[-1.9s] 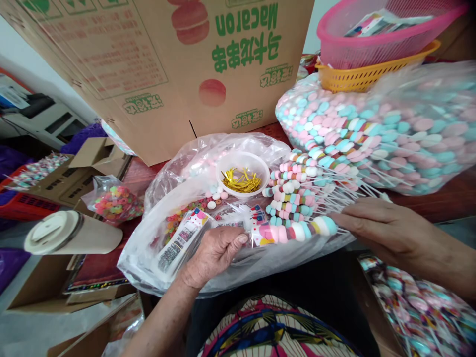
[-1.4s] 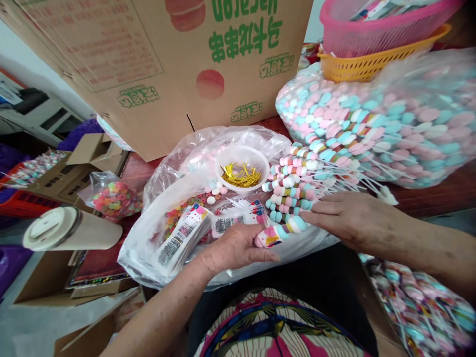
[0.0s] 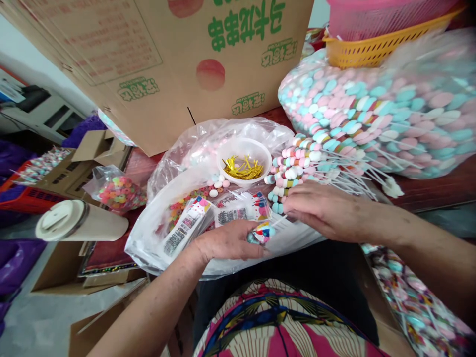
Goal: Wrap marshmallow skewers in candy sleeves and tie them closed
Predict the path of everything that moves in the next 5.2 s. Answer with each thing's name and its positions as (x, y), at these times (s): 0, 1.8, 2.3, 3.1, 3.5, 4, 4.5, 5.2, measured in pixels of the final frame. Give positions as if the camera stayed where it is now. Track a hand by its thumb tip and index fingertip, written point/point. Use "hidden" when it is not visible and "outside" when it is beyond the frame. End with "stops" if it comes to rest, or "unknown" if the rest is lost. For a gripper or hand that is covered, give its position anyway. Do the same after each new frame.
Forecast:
pastel marshmallow skewer: (261, 235) (256, 243) (250, 247) (250, 239) (247, 237) (246, 248) (251, 229) (221, 264)
clear printed candy sleeve: (256, 237) hidden (244, 252) (242, 248) (243, 239) (244, 250) (251, 231) (221, 264)
right hand: (293, 211)/(296, 222) (286, 208)/(297, 218) (274, 218)/(286, 227) (265, 225)/(271, 235) (271, 224)/(280, 235) (267, 218)/(251, 212) (249, 224)/(251, 220) (249, 235)/(239, 234)

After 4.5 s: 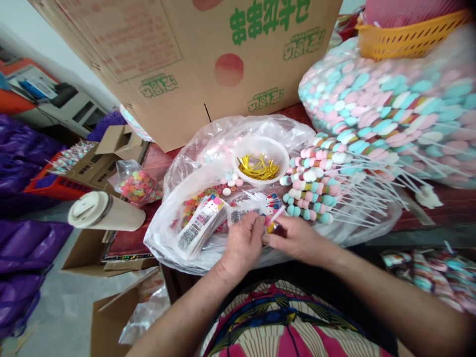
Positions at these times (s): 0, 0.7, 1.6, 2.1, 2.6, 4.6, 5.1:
pastel marshmallow skewer: (266, 231) (235, 264) (233, 225) (251, 229) (257, 233) (335, 227) outside
clear printed candy sleeve: (266, 233) (235, 264) (233, 225) (251, 229) (257, 233) (335, 227) outside
clear printed candy sleeve: hidden hidden hidden hidden hidden (284, 206) (272, 208)
left hand: (261, 218)/(256, 232) (262, 241)/(261, 248) (235, 201)/(239, 208) (255, 204)/(256, 211) (263, 209)/(263, 215) (287, 239)/(291, 227) unknown
right hand: (265, 226)/(266, 221) (264, 237)/(253, 235) unknown

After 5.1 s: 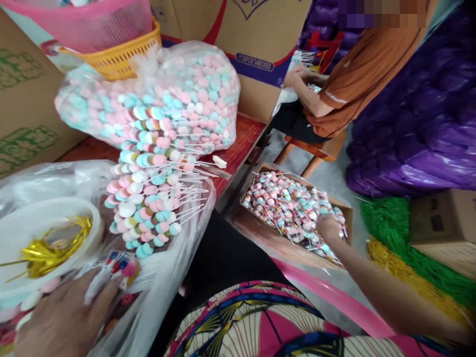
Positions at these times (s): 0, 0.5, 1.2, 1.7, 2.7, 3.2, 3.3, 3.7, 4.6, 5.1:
clear printed candy sleeve: (33, 352) (52, 344) outside outside outside outside outside outside hidden hidden
pastel marshmallow skewer: hidden hidden hidden hidden hidden hidden hidden hidden (98, 229) (109, 277)
right hand: (291, 217)/(295, 211) (188, 225)/(188, 223) (60, 320)/(54, 301) (55, 327)/(56, 295) (54, 318)/(90, 314) (47, 310)/(66, 316) (38, 325)/(69, 324) (70, 250)/(95, 250) (143, 205)/(115, 210) (150, 222)/(122, 243)

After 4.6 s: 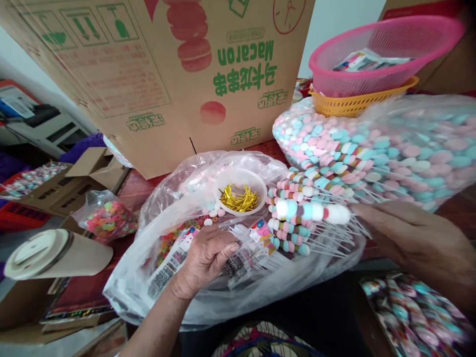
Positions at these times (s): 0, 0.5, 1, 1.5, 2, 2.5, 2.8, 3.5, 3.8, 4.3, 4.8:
clear printed candy sleeve: (247, 248) (245, 251) (257, 260) (247, 267) (253, 280) (253, 278) (247, 271) (256, 264) (243, 263) stops
pastel marshmallow skewer: (311, 212) (294, 245) (273, 259) (262, 264) (264, 276) (264, 272) (263, 268) (262, 264) (260, 263) stops
left hand: (237, 248)/(240, 248) (240, 252)/(240, 256) (282, 293)/(270, 270) (261, 296)/(252, 277) (268, 328)/(268, 288) (263, 320)/(268, 262) (254, 300)/(253, 279) (254, 271)/(254, 259) (254, 295)/(258, 252) (246, 266)/(237, 259) (263, 283)/(253, 270)
right hand: (366, 224)/(346, 213) (358, 240)/(327, 236) (326, 248)/(298, 246) (307, 251)/(291, 254) unknown

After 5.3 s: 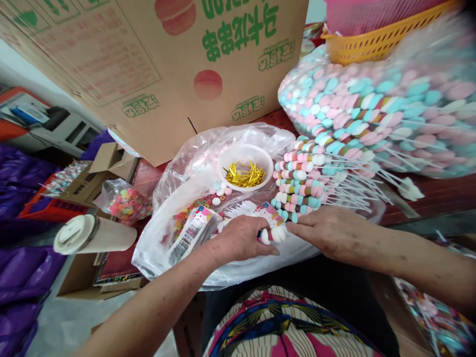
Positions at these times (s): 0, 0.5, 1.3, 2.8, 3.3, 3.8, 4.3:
clear printed candy sleeve: (260, 236) (252, 237) (251, 238) (249, 235) (235, 253) (248, 244) (217, 251)
pastel marshmallow skewer: (266, 236) (262, 233) (261, 236) (249, 235) (235, 253) (248, 244) (217, 251)
left hand: (279, 254)/(270, 238) (251, 248)/(251, 234) (260, 256)/(259, 242) (252, 222)/(251, 241) (247, 235)/(248, 242) (242, 251)/(247, 252) (220, 221)/(223, 229)
right hand: (311, 232)/(288, 231) (304, 223)/(293, 227) (311, 226)/(288, 227) (266, 219)/(262, 216) (249, 223)/(249, 231) (258, 251)/(256, 258) (236, 173)/(240, 174)

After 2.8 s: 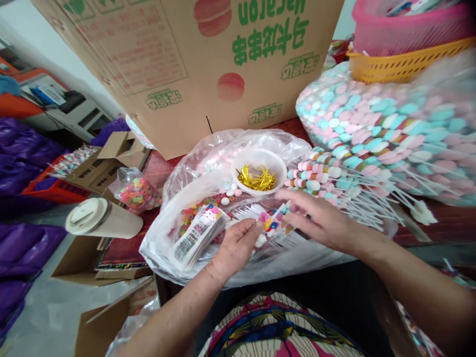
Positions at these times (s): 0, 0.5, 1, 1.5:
clear printed candy sleeve: (261, 236) (245, 252) (256, 246) (226, 248)
pastel marshmallow skewer: (261, 236) (245, 252) (256, 246) (226, 248)
left hand: (266, 223)/(262, 243) (260, 236)/(259, 244) (251, 252)/(255, 254) (231, 219)/(233, 228)
right hand: (281, 222)/(275, 219) (262, 224)/(261, 233) (266, 254)/(263, 261) (248, 174)/(253, 175)

